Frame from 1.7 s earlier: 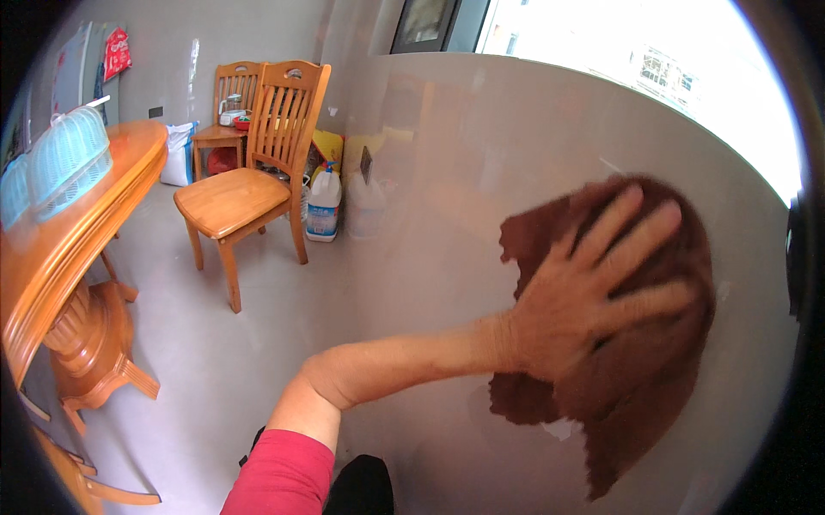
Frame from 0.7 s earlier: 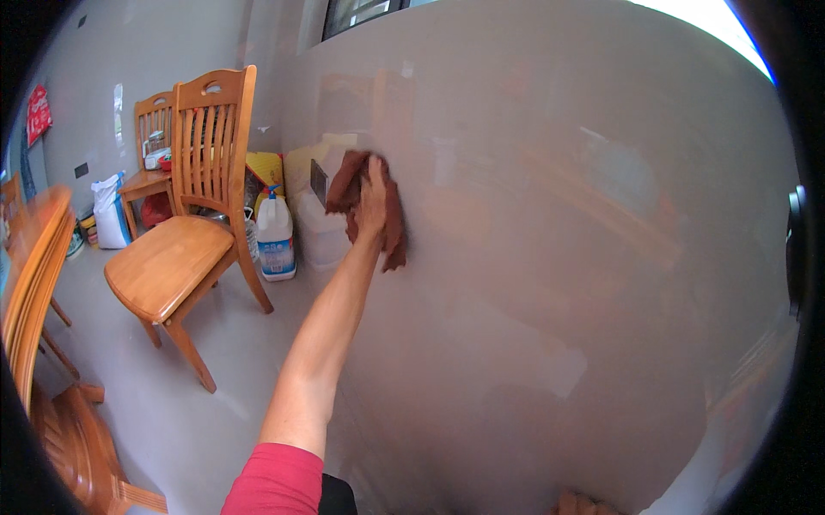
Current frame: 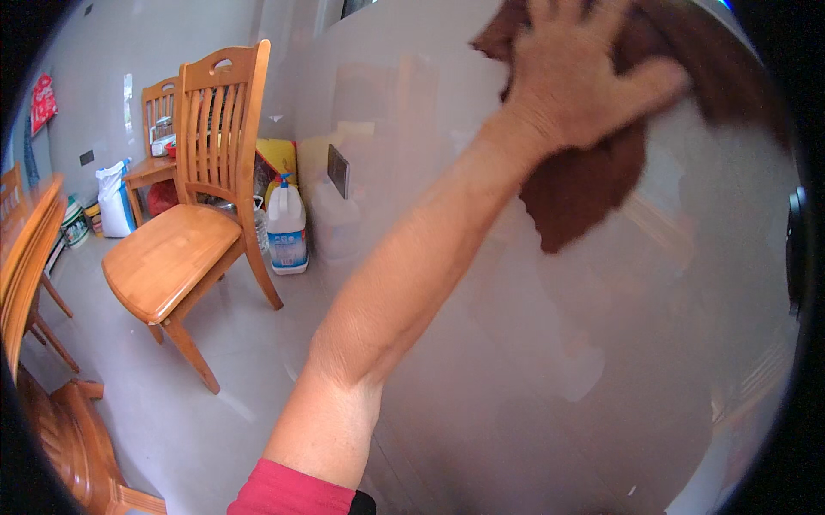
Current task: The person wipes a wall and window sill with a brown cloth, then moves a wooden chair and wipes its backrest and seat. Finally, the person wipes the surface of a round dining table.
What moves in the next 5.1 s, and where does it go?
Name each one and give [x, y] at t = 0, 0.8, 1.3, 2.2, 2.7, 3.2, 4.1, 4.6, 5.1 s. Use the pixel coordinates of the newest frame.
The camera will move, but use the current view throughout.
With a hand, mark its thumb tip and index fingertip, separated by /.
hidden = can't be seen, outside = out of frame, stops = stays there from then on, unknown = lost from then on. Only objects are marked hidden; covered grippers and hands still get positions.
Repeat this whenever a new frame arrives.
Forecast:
brown cloth: [612, 97] [385, 344] [492, 282] [377, 246] [385, 405] [390, 288] [362, 297] [404, 442] [393, 339]
left hand: [669, 83]/outside [387, 289]/[381, 289] [545, 304]/[533, 271] [392, 225]/[383, 213] [388, 375]/[388, 382] [417, 275]/[408, 275] [379, 285]/[372, 281] [398, 409]/[398, 415] [398, 310]/[396, 318]
right hand: outside/[620, 514] outside/[609, 514] outside [552, 484]/[570, 471] [549, 480]/[557, 469] [546, 476]/[553, 470] [538, 507]/[578, 484] [531, 475]/[556, 471] [536, 478]/[545, 474]

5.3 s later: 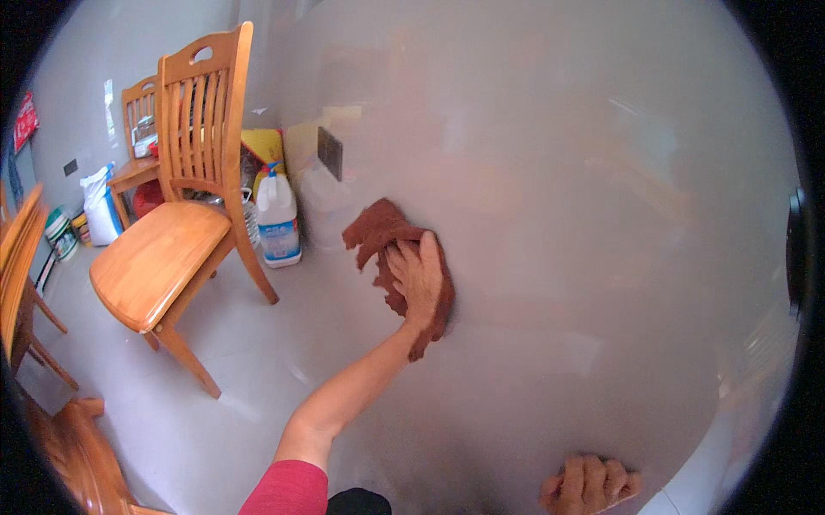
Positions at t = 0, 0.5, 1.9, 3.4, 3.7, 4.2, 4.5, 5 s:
brown cloth: [405, 268] [587, 306] [668, 317] [554, 328] [567, 153] [425, 4] [390, 9] [485, 5]
left hand: [433, 241]/[408, 240] [581, 344]/[616, 276] [640, 355]/[711, 322] [628, 367]/[619, 359] [665, 177]/[647, 183] outside/[469, 5] outside/[416, 17] [566, 6]/[531, 26]
right hand: [563, 464]/[568, 459] [557, 478]/[563, 467] [659, 511]/[671, 489] [671, 497]/[666, 479] unknown

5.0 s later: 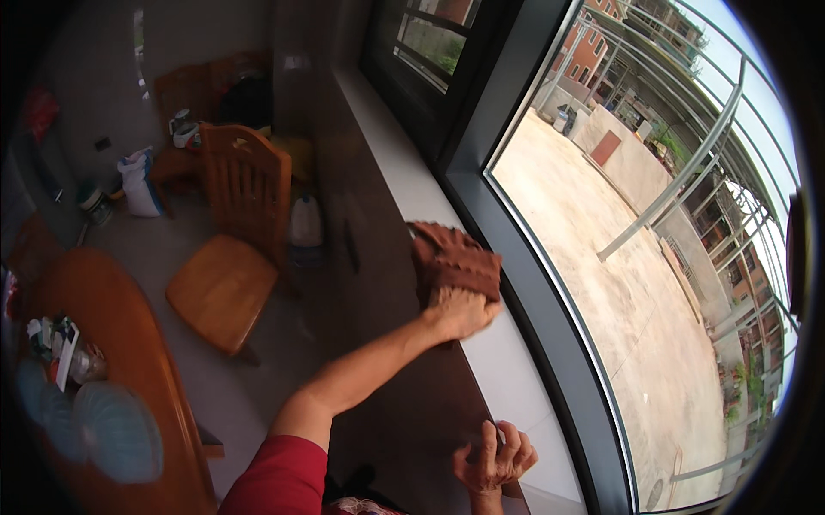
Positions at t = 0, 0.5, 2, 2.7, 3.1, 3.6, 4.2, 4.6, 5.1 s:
brown cloth: [455, 270] [497, 358] [378, 268] [451, 309] [512, 293] [554, 362] [476, 183] [469, 184] [518, 307]
left hand: [498, 304]/[481, 286] [518, 394]/[526, 352] [386, 252]/[381, 252] [466, 332]/[464, 313] [524, 323]/[531, 324] [488, 238]/[492, 210] [443, 182]/[436, 170] [466, 208]/[453, 174] [457, 223]/[460, 188]
right hand: [471, 445]/[488, 426] [495, 460]/[512, 440] [468, 393]/[498, 362] [493, 462]/[510, 437] [509, 440]/[579, 406] [550, 375]/[573, 354] [465, 187]/[483, 164] [453, 189]/[462, 179] [514, 310]/[532, 295]

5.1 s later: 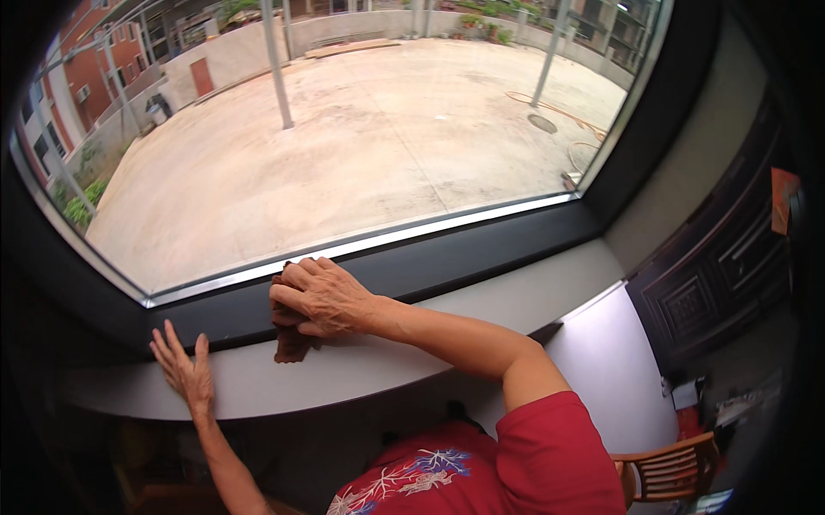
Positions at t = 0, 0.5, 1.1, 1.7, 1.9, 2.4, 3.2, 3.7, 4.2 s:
brown cloth: [294, 315] [512, 235] [562, 274] [299, 348] [402, 314] [573, 252] [371, 265] [203, 323] [86, 200]
left hand: [199, 339]/[165, 323] [185, 338]/[165, 320] [188, 340]/[167, 320] [197, 337]/[176, 316] [191, 337]/[172, 317] [189, 335]/[171, 316] [173, 347]/[167, 321] [156, 366]/[156, 329] [192, 334]/[171, 322]
right hand: [296, 320]/[284, 296] [516, 234]/[525, 214] [543, 300]/[548, 288] [293, 394]/[285, 377] [399, 348]/[392, 342] [561, 256]/[565, 248] [359, 294]/[350, 275] [205, 348]/[187, 340] [100, 242]/[66, 231]

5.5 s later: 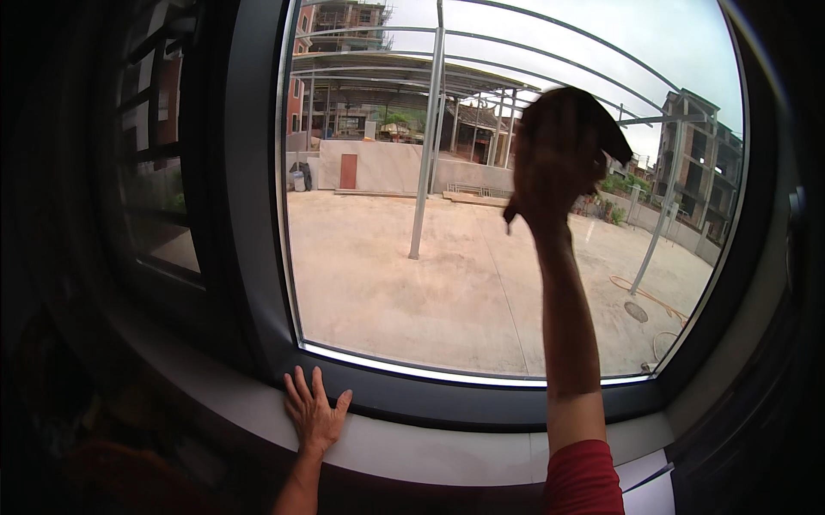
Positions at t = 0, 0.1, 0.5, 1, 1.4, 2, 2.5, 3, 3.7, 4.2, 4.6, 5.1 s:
brown cloth: [567, 142] [464, 105] [379, 54] [678, 139] [713, 252] [489, 249] [714, 153] [700, 308] [694, 251] [584, 324] [653, 361] [611, 357]
left hand: [349, 394]/[314, 371] [345, 397]/[310, 373] [354, 397]/[324, 372] [328, 397]/[306, 374] [311, 396]/[290, 371] [350, 417]/[326, 401] [347, 418]/[324, 399] [327, 411]/[307, 396] [349, 416]/[327, 400] [336, 420]/[317, 402] [347, 424]/[326, 402] [381, 429]/[352, 405]
right hand: [515, 126]/[545, 104] [402, 116]/[424, 84] [345, 57]/[348, 26] [651, 122]/[667, 106] [717, 230]/[718, 227] [483, 258]/[476, 236] [693, 137]/[704, 121] [695, 295]/[709, 284] [668, 241]/[687, 227] [573, 334]/[575, 317] [638, 355]/[666, 340] [602, 352]/[604, 350]

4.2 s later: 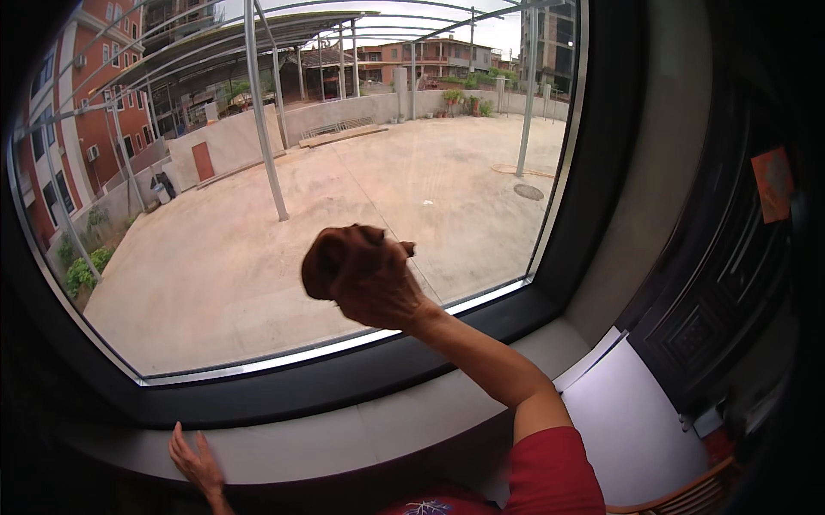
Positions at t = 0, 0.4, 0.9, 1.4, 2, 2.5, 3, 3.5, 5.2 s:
brown cloth: [348, 261] [507, 264] [411, 291] [84, 96] [91, 305] [177, 401] [152, 416] [248, 444] [117, 422]
left hand: [197, 438]/[178, 427] [205, 438]/[180, 425] [228, 435]/[192, 421] [223, 432]/[195, 424] [212, 433]/[184, 428] [202, 431]/[175, 427] [192, 440]/[170, 434] [183, 437]/[164, 432] outside
right hand: [337, 279]/[328, 258] [482, 262]/[517, 234] [396, 287]/[395, 283] [76, 114]/[54, 102] [87, 310]/[66, 289] [167, 397]/[155, 396] [152, 420]/[145, 417] [237, 452]/[222, 448] [108, 427]/[107, 409]

